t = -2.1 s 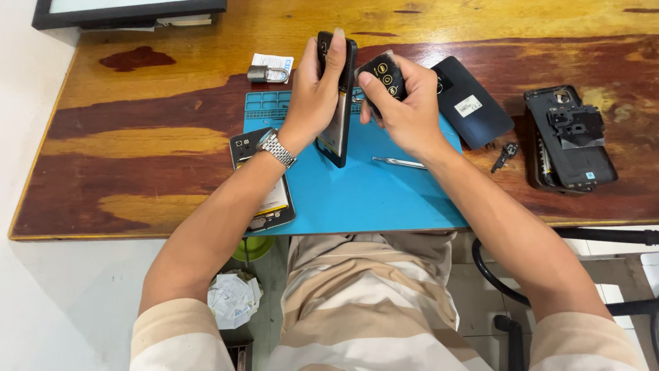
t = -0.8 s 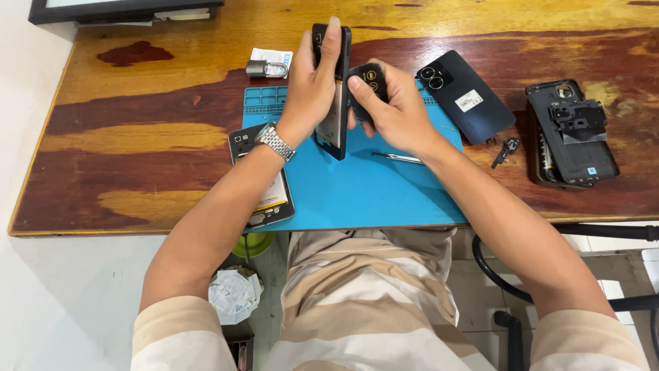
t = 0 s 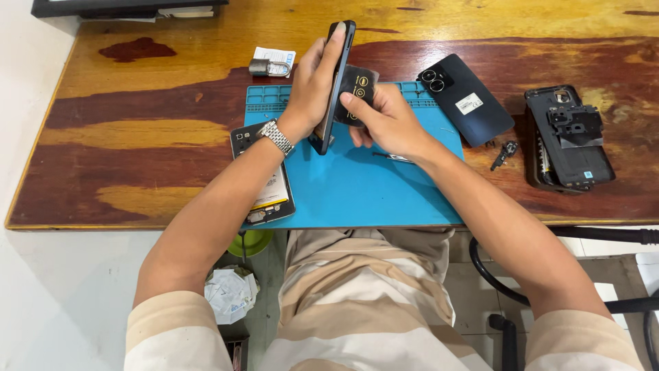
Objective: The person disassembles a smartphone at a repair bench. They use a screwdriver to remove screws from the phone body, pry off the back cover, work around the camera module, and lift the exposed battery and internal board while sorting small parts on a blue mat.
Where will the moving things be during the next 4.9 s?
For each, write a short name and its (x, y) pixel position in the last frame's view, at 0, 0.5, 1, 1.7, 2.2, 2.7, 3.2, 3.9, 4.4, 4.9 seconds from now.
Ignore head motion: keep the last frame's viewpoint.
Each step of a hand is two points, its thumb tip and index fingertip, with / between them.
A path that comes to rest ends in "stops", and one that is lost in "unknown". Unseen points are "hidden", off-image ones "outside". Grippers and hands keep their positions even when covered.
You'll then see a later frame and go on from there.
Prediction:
smartphone body with exposed battery: (335, 88) (336, 87) (329, 79) (321, 71) (317, 63) (313, 57) (303, 54) (302, 59) (293, 59) (282, 55)
black pry card with yellow icons: (357, 93) (359, 91) (351, 99) (347, 126) (341, 136) (355, 116) (353, 115) (344, 120) (339, 125) (338, 107)
left hand: (337, 37)/(337, 66) (339, 32)/(339, 67) (326, 23)/(340, 57) (308, 20)/(321, 63) (301, 15)/(313, 68) (286, 10)/(312, 49) (274, 10)/(300, 49) (276, 15)/(294, 61) (264, 16)/(293, 52) (263, 12)/(280, 24)
right hand: (344, 96)/(343, 117) (348, 104)/(349, 125) (333, 122)/(335, 140) (326, 135)/(335, 159) (322, 146)/(332, 163) (338, 133)/(339, 129) (336, 122)/(333, 115) (331, 129)/(329, 121) (331, 130)/(325, 119) (339, 98)/(323, 90)

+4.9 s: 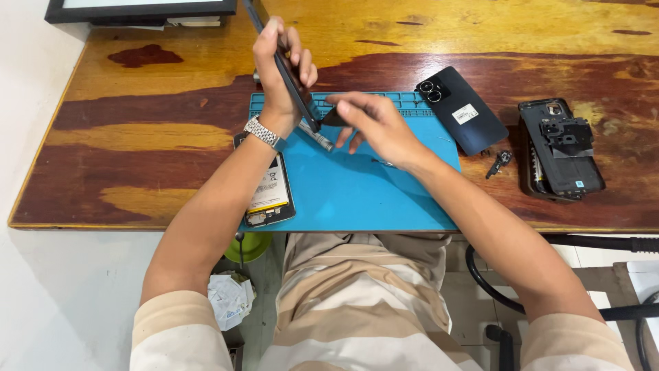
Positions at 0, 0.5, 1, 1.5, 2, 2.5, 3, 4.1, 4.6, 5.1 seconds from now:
smartphone body with exposed battery: (285, 64) (292, 74) (297, 53) (307, 54) (307, 57) (306, 55) (319, 60) (367, 87) (342, 89) (348, 105)
black pry card with yellow icons: (338, 115) (359, 105) (370, 91) (380, 87) (380, 89) (376, 93) (373, 99) (410, 65) (404, 80) (390, 73)
left hand: (268, 24)/(284, 35) (286, 79)/(286, 40) (278, 25)/(298, 1) (286, 25)/(314, 5) (279, 27)/(316, 11) (281, 23)/(321, 12) (300, 28)/(344, 22) (346, 81)/(347, 34) (342, 39)/(360, 72) (347, 50)/(369, 87)
right hand: (339, 107)/(323, 99) (345, 102)/(337, 111) (362, 87)/(352, 100) (374, 79)/(364, 95) (370, 84)/(367, 102) (369, 88)/(367, 97) (365, 94)/(371, 94) (396, 62)/(380, 56) (401, 72)/(375, 59) (388, 69)/(369, 82)

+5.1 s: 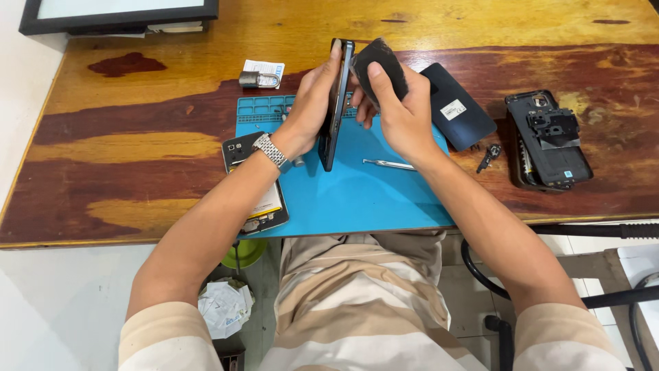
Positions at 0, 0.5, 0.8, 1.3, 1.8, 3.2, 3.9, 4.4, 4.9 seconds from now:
smartphone body with exposed battery: (337, 105) (337, 105) (334, 100) (331, 97) (326, 96) (317, 92) stops
black pry card with yellow icons: (378, 72) (377, 75) (368, 81) (360, 93) (348, 111) (337, 115) (336, 116) (338, 116) (344, 106)
left hand: (333, 51)/(357, 86) (332, 50)/(356, 81) (328, 42)/(346, 72) (320, 43)/(340, 72) (313, 46)/(336, 67) (301, 43)/(326, 76) (300, 43)/(324, 74) (299, 40)/(321, 77) (305, 41)/(321, 79)
right hand: (375, 67)/(357, 81) (379, 66)/(358, 78) (357, 76)/(349, 83) (346, 90)/(340, 89) (334, 108)/(332, 117) (326, 117)/(322, 121) (324, 126)/(328, 131) (326, 123)/(326, 126) (336, 110)/(331, 107)

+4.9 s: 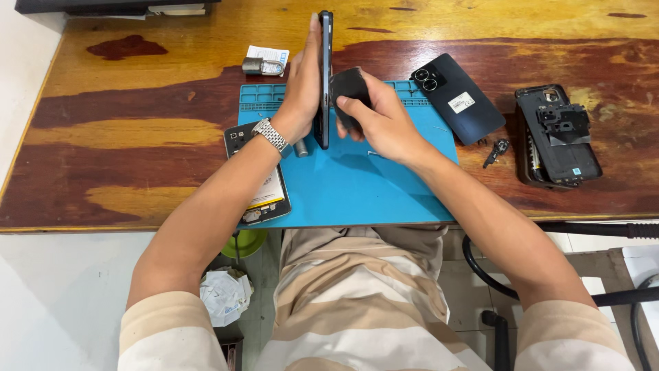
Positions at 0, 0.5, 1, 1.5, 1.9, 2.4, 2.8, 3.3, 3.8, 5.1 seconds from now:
smartphone body with exposed battery: (324, 79) (322, 78) (321, 77) (322, 77) (320, 76) (319, 75) (321, 76) (316, 73) (313, 71) (321, 59)
black pry card with yellow icons: (349, 96) (351, 99) (348, 108) (348, 119) (345, 124) (343, 129) (344, 130) (341, 135) (340, 132) (366, 102)
left hand: (311, 28)/(325, 68) (308, 27)/(325, 72) (306, 26)/(322, 74) (305, 27)/(325, 74) (304, 30)/(328, 66) (303, 28)/(328, 65) (306, 29)/(331, 60) (298, 31)/(316, 70) (293, 27)/(311, 66) (304, 19)/(318, 45)
right hand: (340, 100)/(336, 97) (336, 100)/(337, 106) (334, 110)/(334, 117) (335, 121)/(336, 129) (332, 123)/(334, 131) (329, 130)/(334, 142) (329, 134)/(335, 144) (325, 140)/(333, 150) (324, 139)/(335, 150) (353, 108)/(358, 112)

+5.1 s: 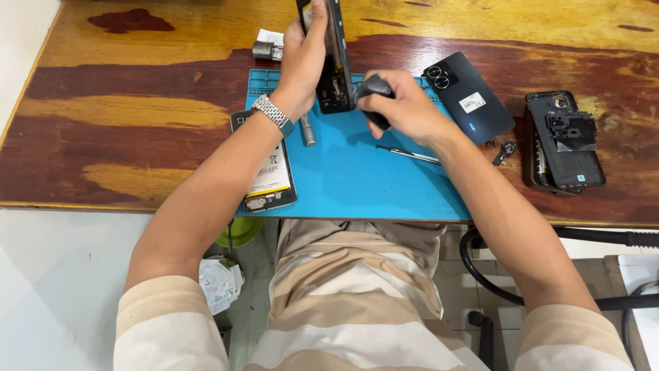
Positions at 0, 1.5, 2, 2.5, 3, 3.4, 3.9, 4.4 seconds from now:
smartphone body with exposed battery: (332, 49) (315, 47) (317, 50) (320, 54) (325, 59) (328, 62) (324, 61) (321, 57)
black pry card with yellow icons: (374, 97) (351, 105) (354, 94) (352, 109) (349, 121) (347, 127) (340, 134) (341, 134)
left hand: (317, 6)/(328, 35) (301, 0)/(313, 17) (305, 0)/(315, 19) (310, 1)/(324, 24) (317, 8)/(333, 19) (327, 10)/(334, 32) (322, 11)/(330, 38) (312, 8)/(317, 40)
right hand: (361, 102)/(366, 106) (359, 87)/(340, 93) (353, 86)/(355, 89) (339, 108)/(342, 109) (332, 118)/(330, 131) (331, 123)/(331, 140) (326, 131)/(332, 150) (324, 126)/(334, 147)

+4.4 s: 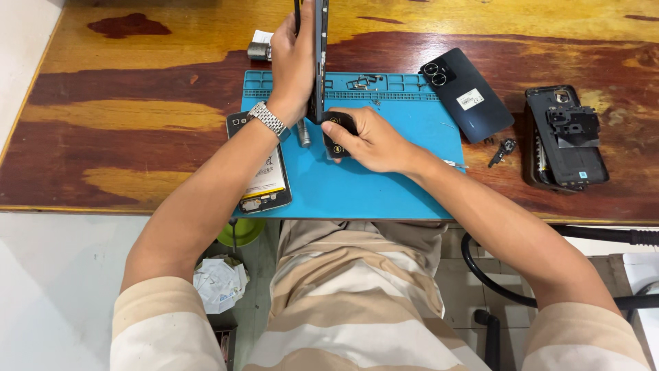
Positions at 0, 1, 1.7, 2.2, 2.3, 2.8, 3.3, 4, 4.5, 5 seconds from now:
smartphone body with exposed battery: (318, 57) (318, 45) (311, 41) (317, 40) (324, 39) (347, 28) (375, 16) (382, 11) (346, 11) (325, 116)
black plastic phone midframe: hidden hidden hidden (310, 54) (310, 55) (304, 53) (294, 40) (308, 66) (327, 97) (327, 97)
black pry card with yellow icons: (339, 133) (345, 113) (357, 98) (367, 88) (371, 85) (406, 64) (431, 50) (435, 48) (416, 50) (392, 56)
left hand: (307, 7)/(314, 39) outside/(313, 21) (316, 4)/(305, 9) (312, 5)/(306, 6) (315, 11)/(316, 13) (297, 1)/(340, 11) outside/(302, 6) (286, 59)/(283, 25) (279, 61)/(261, 51) (319, 103)/(348, 115)
right hand: (322, 125)/(332, 146) (327, 110)/(340, 126) (343, 99)/(338, 96) (344, 84)/(342, 79) (342, 82)/(343, 78) (376, 57)/(375, 66) (408, 30)/(403, 45) (415, 25)/(411, 33) (394, 35)/(386, 34) (370, 65)/(369, 70)

